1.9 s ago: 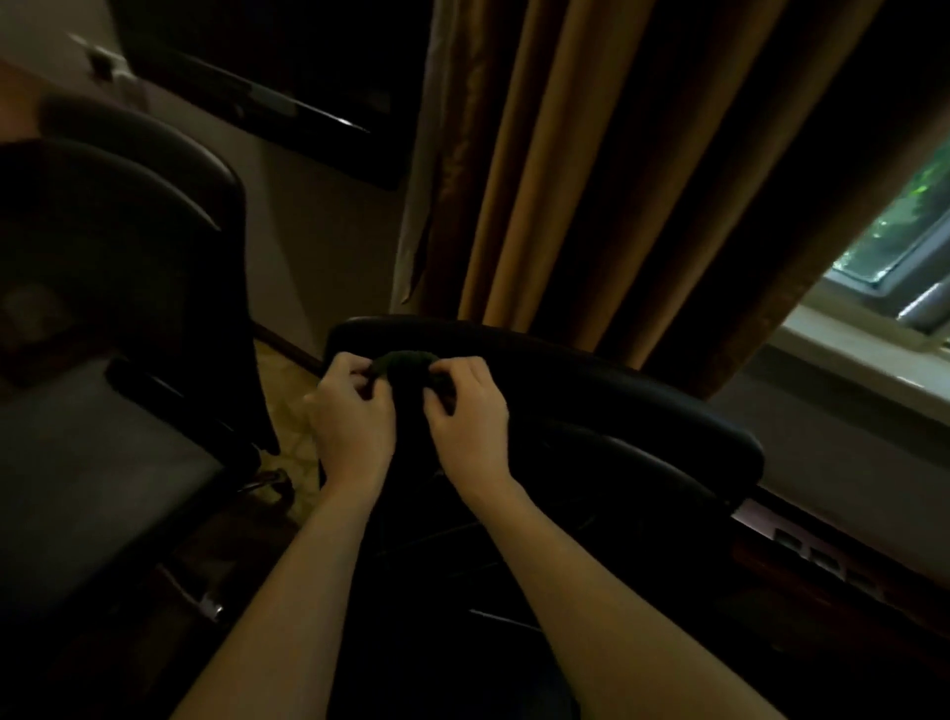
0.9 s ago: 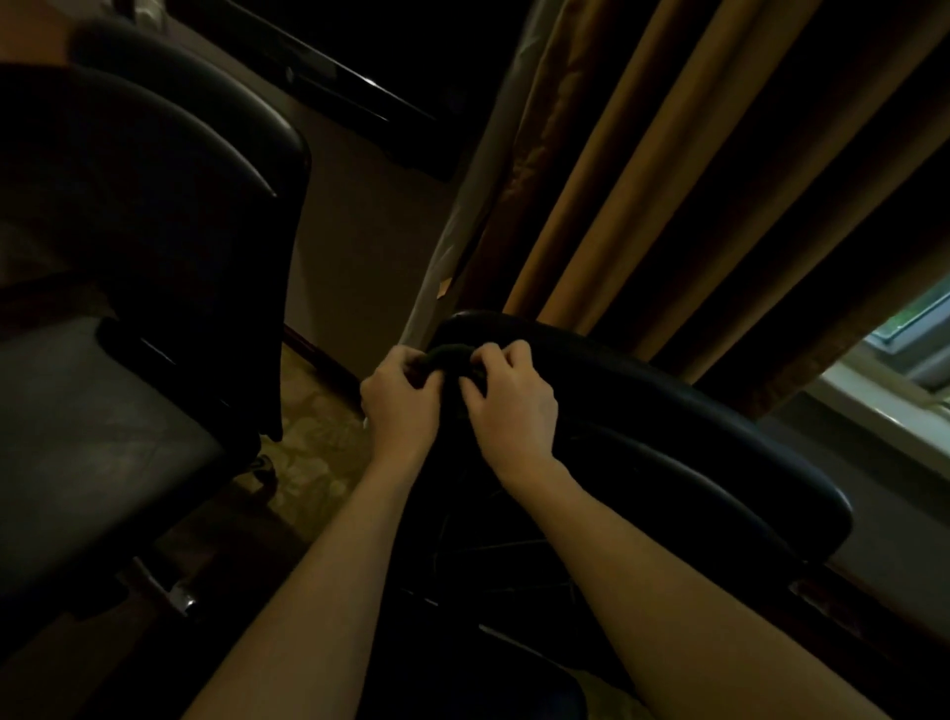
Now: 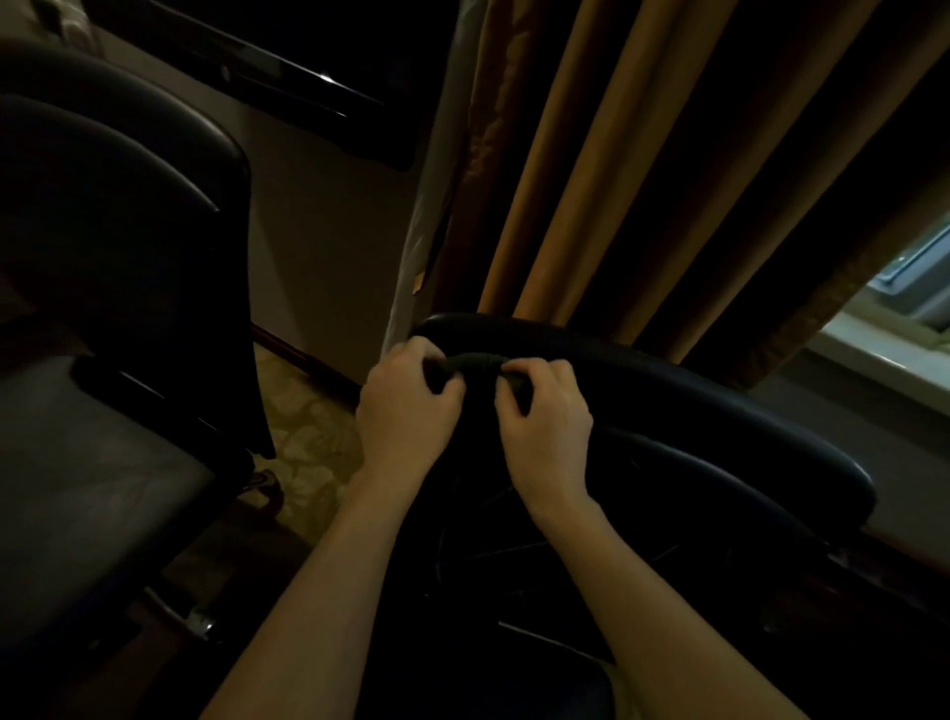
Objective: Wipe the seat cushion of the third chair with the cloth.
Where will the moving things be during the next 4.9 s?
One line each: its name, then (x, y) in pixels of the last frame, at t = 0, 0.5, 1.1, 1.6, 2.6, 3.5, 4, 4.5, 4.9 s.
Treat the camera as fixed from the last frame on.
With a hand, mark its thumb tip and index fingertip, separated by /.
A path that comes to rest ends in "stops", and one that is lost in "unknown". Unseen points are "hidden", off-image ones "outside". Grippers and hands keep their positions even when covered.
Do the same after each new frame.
dark green cloth: (477, 367) (515, 383) (489, 378) (709, 447) (678, 354) (501, 413) (465, 430) (468, 503) (541, 407)
left hand: (458, 366)/(449, 362) (507, 379)/(494, 384) (477, 377)/(470, 391) (695, 439)/(685, 442) (662, 344)/(648, 345) (462, 405)/(455, 402) (451, 436)/(433, 442) (453, 503)/(440, 513) (524, 405)/(494, 415)
right hand: (502, 379)/(506, 365) (539, 412)/(541, 399) (516, 417)/(520, 403) (731, 489)/(735, 481) (715, 365)/(712, 349) (544, 424)/(550, 406) (491, 441)/(499, 437) (497, 509)/(500, 507) (557, 429)/(580, 411)

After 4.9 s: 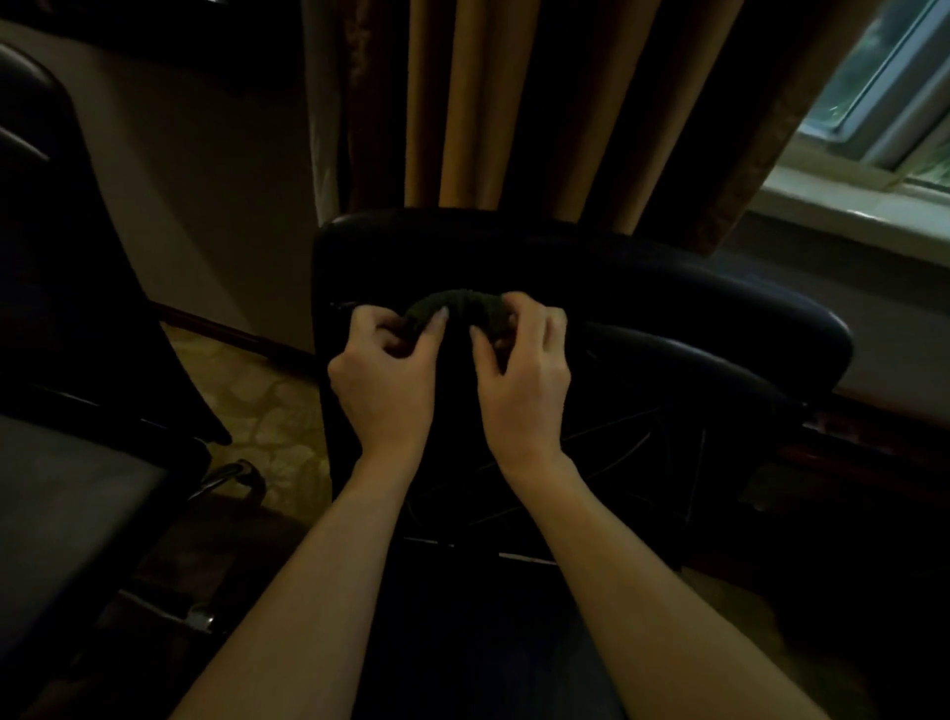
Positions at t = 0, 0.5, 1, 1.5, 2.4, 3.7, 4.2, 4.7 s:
dark green cloth: (459, 306) (517, 290) (497, 359) (516, 343) (533, 337) (603, 322) (610, 379) (600, 426)
left hand: (438, 306)/(406, 324) (500, 297)/(476, 310) (456, 361)/(443, 354) (503, 353)/(479, 336) (509, 343)/(487, 343) (578, 339)/(569, 333) (583, 381)/(574, 379) (571, 427)/(566, 425)
right hand: (482, 328)/(505, 303) (547, 304)/(556, 292) (547, 360)/(548, 362) (554, 360)/(570, 339) (573, 351)/(590, 347) (623, 339)/(631, 342) (634, 391)/(642, 397) (627, 432)/(629, 440)

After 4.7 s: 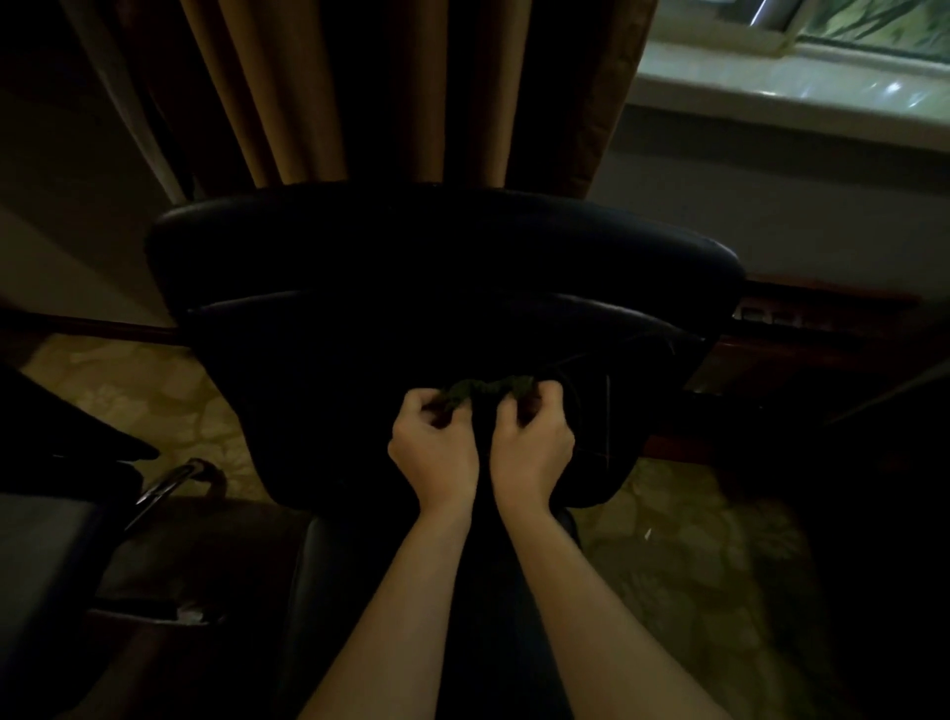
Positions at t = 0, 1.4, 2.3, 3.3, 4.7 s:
dark green cloth: (487, 389) (605, 325) (631, 360) (597, 465) (514, 438)
left hand: (459, 395)/(452, 396) (576, 353)/(571, 350) (606, 372)/(601, 371) (573, 471)/(574, 471) (491, 447)/(489, 450)
right hand: (514, 389)/(517, 396) (630, 335)/(641, 336) (657, 365)/(662, 372) (622, 469)/(623, 472) (542, 440)/(546, 443)

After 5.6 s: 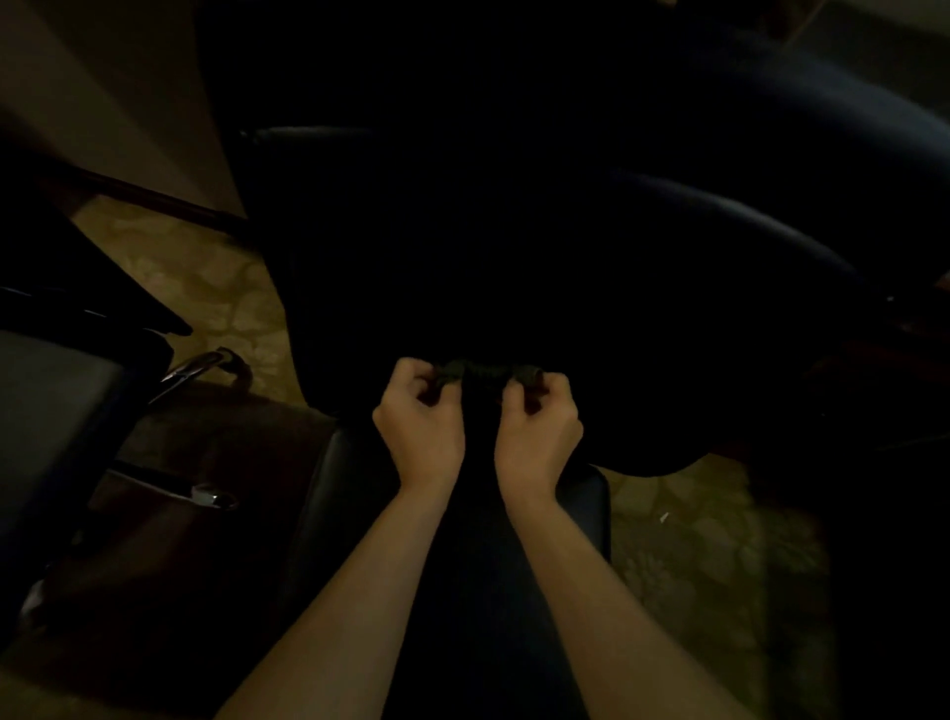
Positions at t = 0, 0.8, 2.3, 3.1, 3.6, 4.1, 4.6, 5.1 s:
dark green cloth: (487, 374) (404, 381) (378, 308) (527, 364) (552, 367) (559, 405) (625, 405) (590, 440)
left hand: (453, 378)/(445, 380) (376, 389)/(366, 390) (341, 311)/(334, 309) (489, 373)/(481, 367) (514, 367)/(512, 362) (528, 407)/(528, 406) (592, 410)/(588, 405) (562, 441)/(561, 439)
right hand: (519, 377)/(522, 378) (433, 381)/(436, 387) (423, 321)/(424, 324) (564, 378)/(565, 381) (587, 381)/(587, 386) (588, 418)/(593, 417) (656, 425)/(661, 427) (614, 457)/(621, 453)

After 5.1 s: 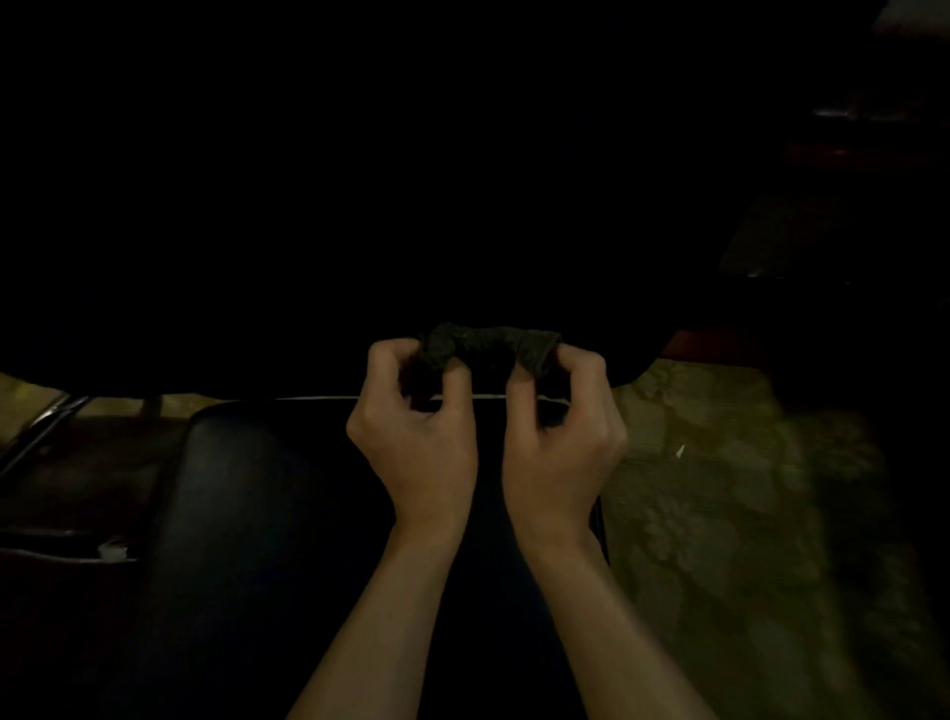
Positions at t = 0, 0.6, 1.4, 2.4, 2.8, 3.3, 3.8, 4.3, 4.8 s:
dark green cloth: (488, 343) (461, 370) (491, 379) (479, 406) (497, 414) (566, 426) (470, 376) (461, 359) (381, 366)
left hand: (447, 358)/(436, 351) (420, 387)/(413, 392) (452, 388)/(450, 390) (452, 417)/(449, 418) (470, 422)/(466, 422) (532, 415)/(528, 406) (437, 378)/(428, 371) (426, 364)/(423, 364) (342, 365)/(338, 374)
right hand: (533, 361)/(545, 353) (505, 384)/(514, 377) (532, 397)/(540, 383) (506, 424)/(526, 402) (529, 424)/(544, 412) (602, 430)/(605, 433) (502, 369)/(502, 367) (495, 348)/(497, 348) (411, 357)/(412, 352)

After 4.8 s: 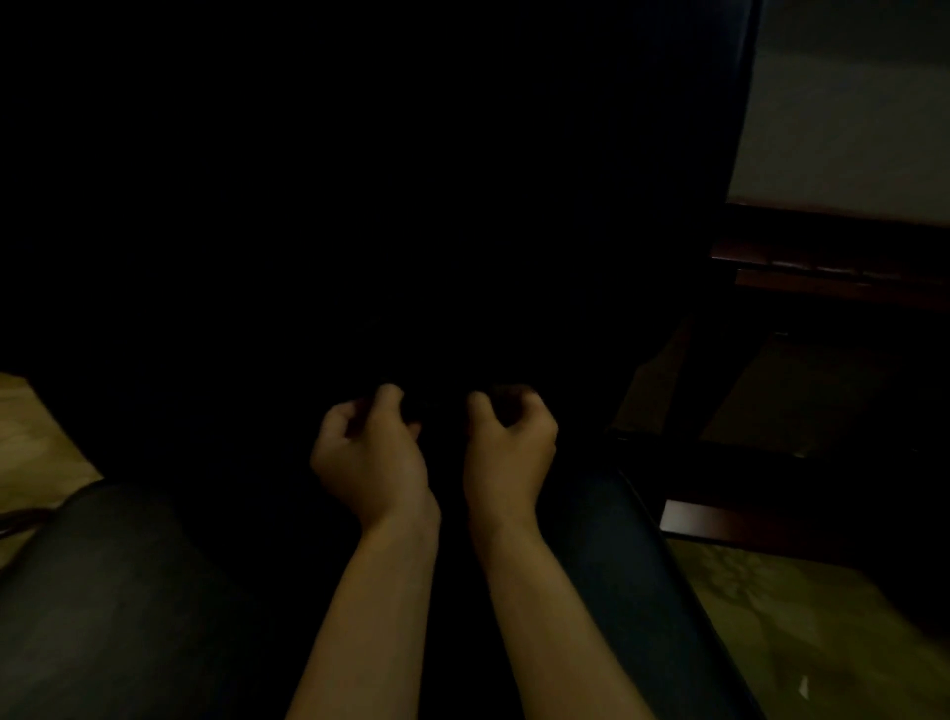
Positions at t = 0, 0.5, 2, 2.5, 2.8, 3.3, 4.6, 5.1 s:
dark green cloth: (439, 398) (586, 413) (400, 223) (396, 362) (272, 208) (250, 343) (400, 387) (548, 439)
left hand: (393, 388)/(388, 392) (544, 415)/(544, 400) (376, 223)/(340, 243) (362, 369)/(356, 365) (225, 227)/(224, 229) (217, 362)/(204, 356) (363, 378)/(349, 351) (525, 431)/(516, 411)
right hand: (475, 396)/(477, 389) (643, 404)/(650, 402) (429, 225)/(468, 234) (434, 368)/(437, 359) (327, 215)/(342, 218) (275, 347)/(293, 342) (437, 396)/(444, 393) (589, 440)/(589, 434)

